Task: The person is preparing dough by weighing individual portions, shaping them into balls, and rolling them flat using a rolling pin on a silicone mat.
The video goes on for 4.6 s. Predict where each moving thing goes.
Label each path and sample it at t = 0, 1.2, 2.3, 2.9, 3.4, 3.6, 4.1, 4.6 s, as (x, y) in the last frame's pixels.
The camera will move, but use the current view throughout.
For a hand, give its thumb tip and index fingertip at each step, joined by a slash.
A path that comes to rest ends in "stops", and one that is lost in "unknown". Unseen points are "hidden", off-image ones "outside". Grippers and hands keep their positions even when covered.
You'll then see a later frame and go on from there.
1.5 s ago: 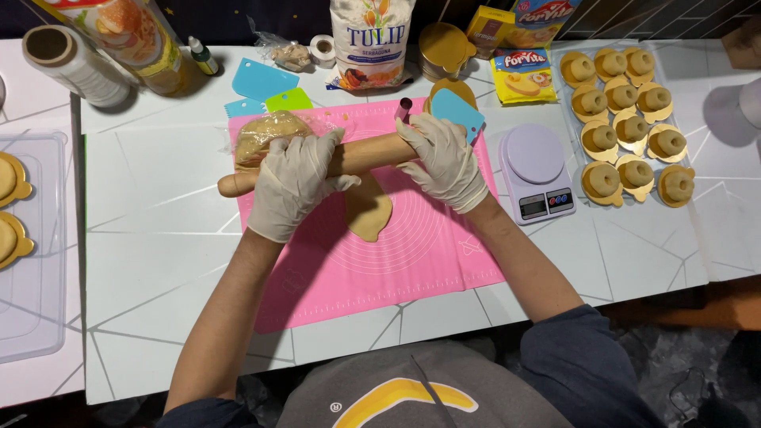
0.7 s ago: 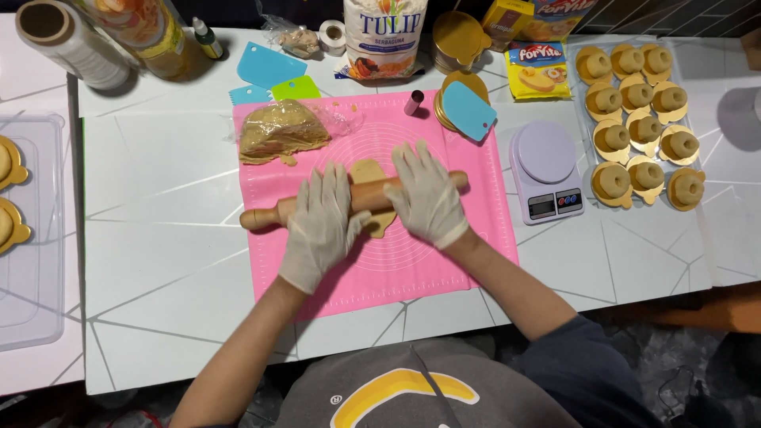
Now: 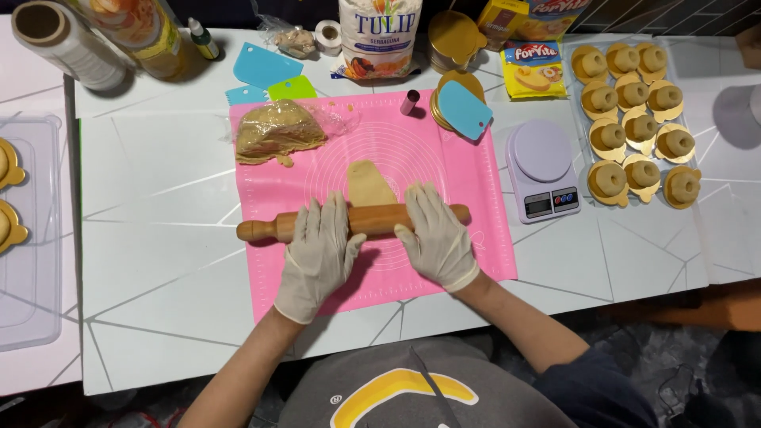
wooden rolling pin: (353, 222) (360, 249) (355, 257) (356, 251) (336, 186) (343, 209) (337, 179) (349, 225)
small piece of dough: (372, 199) (373, 207) stops
left hand: (364, 237)/(342, 198) (358, 256)/(337, 223) (355, 255)/(334, 220) (345, 279)/(330, 229) (308, 137)/(286, 94) (336, 205)/(312, 153) (329, 141)/(295, 85) (339, 247)/(330, 199)
right hand: (396, 230)/(405, 191) (404, 244)/(409, 213) (401, 240)/(402, 214) (406, 261)/(407, 219) (382, 122)/(384, 124) (389, 181)/(391, 171) (393, 127)/(397, 130) (392, 229)/(396, 192)

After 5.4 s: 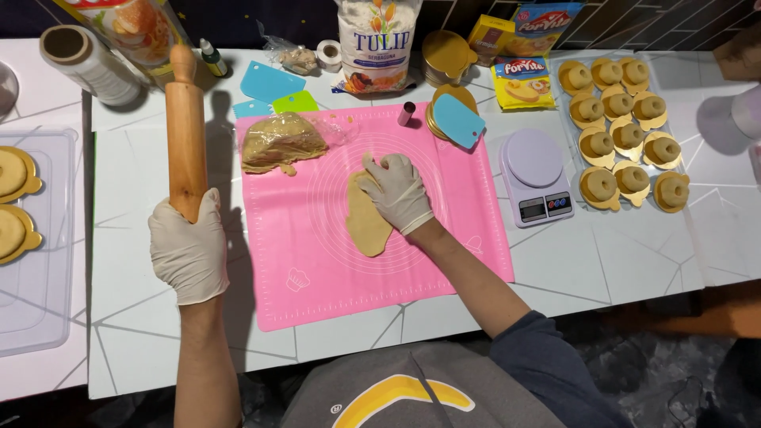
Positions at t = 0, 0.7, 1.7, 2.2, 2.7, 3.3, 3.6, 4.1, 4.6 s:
wooden rolling pin: (185, 149) (222, 179) stops
small piece of dough: (369, 213) (370, 224) (386, 207) (369, 192) (389, 211) (375, 206) (376, 188) (375, 204) (341, 188)
left hand: (213, 196)/(184, 209) (297, 185)/(277, 157) (379, 198)/(384, 190) (359, 183)/(363, 167) (375, 211)/(374, 202) (367, 199)/(356, 193) (371, 194)/(377, 180) (401, 220)/(376, 172) (353, 187)/(348, 160)
right hand: (359, 182)/(366, 161) (355, 199)/(362, 189) (378, 184)/(376, 174) (372, 187)/(373, 170) (385, 187)/(378, 182) (363, 197)/(362, 189) (356, 194)/(364, 185) (363, 206)/(363, 180) (362, 209)/(355, 184)

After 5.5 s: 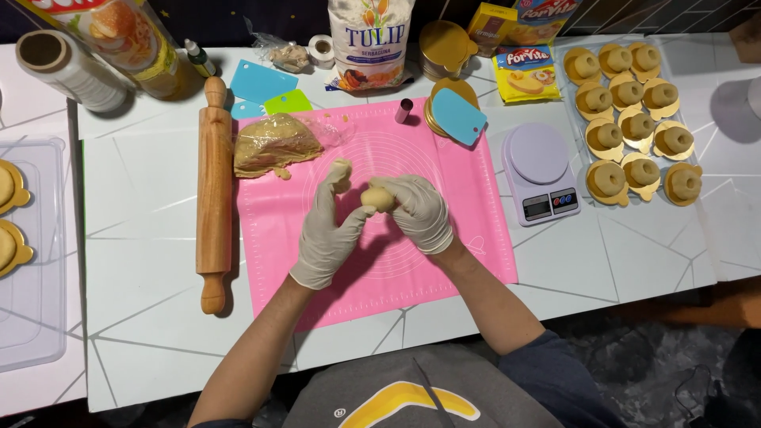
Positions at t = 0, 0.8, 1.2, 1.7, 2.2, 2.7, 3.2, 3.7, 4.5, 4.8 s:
small piece of dough: (378, 199) (356, 205) (355, 206) (354, 207) (327, 192) (343, 197) (341, 200) (351, 210) (336, 193) (334, 193)
left hand: (374, 205)/(344, 166) (384, 213)/(365, 184) (366, 205)/(368, 195) (382, 213)/(357, 173) (357, 194)/(337, 179) (354, 191)/(350, 177) (381, 205)/(353, 167) (381, 220)/(367, 200) (368, 193)/(327, 155) (368, 195)/(345, 171)
right hand: (371, 203)/(374, 185) (365, 211)/(367, 205) (359, 215)/(363, 178) (366, 212)/(370, 215) (371, 205)/(362, 196) (367, 211)/(355, 202) (359, 221)/(361, 184) (360, 217)/(362, 201) (364, 217)/(366, 181) (363, 211)/(368, 177)

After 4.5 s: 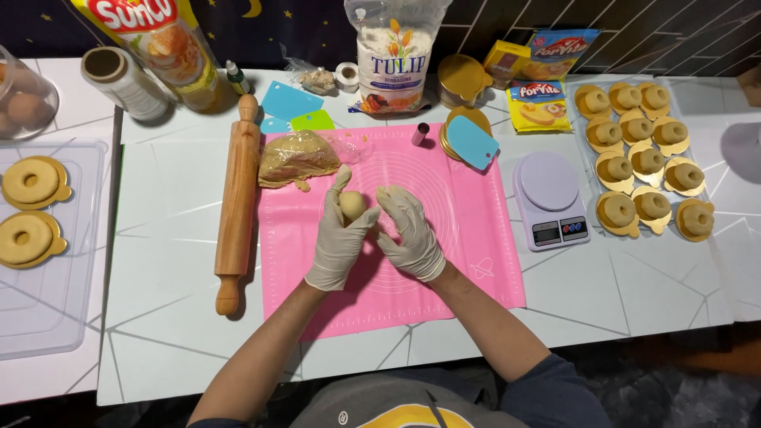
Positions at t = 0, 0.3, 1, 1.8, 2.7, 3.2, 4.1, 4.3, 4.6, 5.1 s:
small piece of dough: (352, 204) (350, 205) (405, 240) (401, 250) (382, 239) (399, 245) (374, 248) (402, 237) (402, 239) (382, 242)
left hand: (383, 206)/(346, 169) (382, 208)/(361, 186) (419, 250)/(408, 201) (362, 189)/(354, 153) (367, 217)/(356, 155) (389, 259)/(368, 189) (367, 223)/(358, 158) (385, 265)/(386, 193) (392, 259)/(382, 197) (369, 216)/(355, 159)
right hand: (377, 230)/(380, 195) (376, 224)/(383, 192) (440, 210)/(416, 171) (411, 244)/(400, 180) (424, 211)/(415, 154) (441, 230)/(408, 170) (385, 268)/(373, 205) (422, 210)/(403, 161) (429, 204)/(408, 155) (391, 236)/(385, 188)

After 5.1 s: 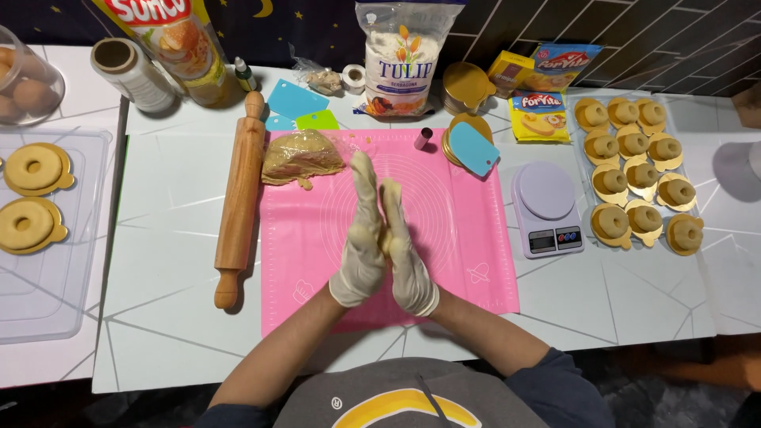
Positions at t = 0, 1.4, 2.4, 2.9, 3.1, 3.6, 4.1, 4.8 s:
small piece of dough: (384, 240) (375, 247) (393, 244) (377, 243) (404, 245) (392, 250) (387, 243) (376, 235)
left hand: (373, 214)/(361, 159) (374, 201)/(370, 156) (365, 232)/(376, 166) (367, 237)/(371, 174) (386, 266)/(391, 197) (374, 256)/(379, 186) (362, 234)/(362, 172) (341, 184)/(348, 158)
right hand: (394, 235)/(389, 188) (379, 266)/(374, 213) (407, 239)/(434, 209) (380, 252)/(383, 200) (421, 214)/(411, 166) (400, 239)/(395, 198) (396, 256)/(387, 195) (364, 260)/(377, 207)

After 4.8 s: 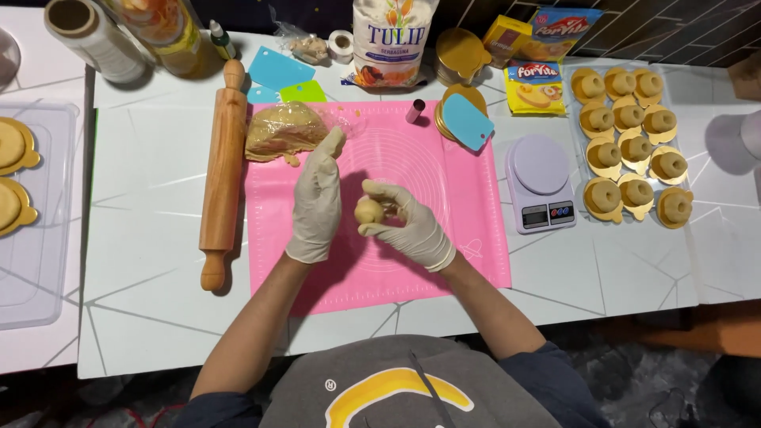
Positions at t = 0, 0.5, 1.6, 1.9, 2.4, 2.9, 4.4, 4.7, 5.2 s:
small piece of dough: (369, 212) (380, 197) (384, 195) (392, 196) (381, 193) stops
left hand: (330, 157)/(337, 130) (378, 213)/(368, 184) (380, 208)/(371, 178) (394, 229)/(392, 192) (359, 197)/(356, 173) (383, 216)/(380, 188) (388, 231)/(389, 197) (368, 224)/(376, 190) (365, 223)/(374, 189)
right hand: (357, 237)/(369, 182) (375, 216)/(381, 176) (385, 210)/(390, 182) (389, 212)/(390, 186) (380, 215)/(377, 186) (396, 207)/(393, 173) (398, 218)/(387, 192) (401, 217)/(390, 186) (369, 242)/(375, 197)

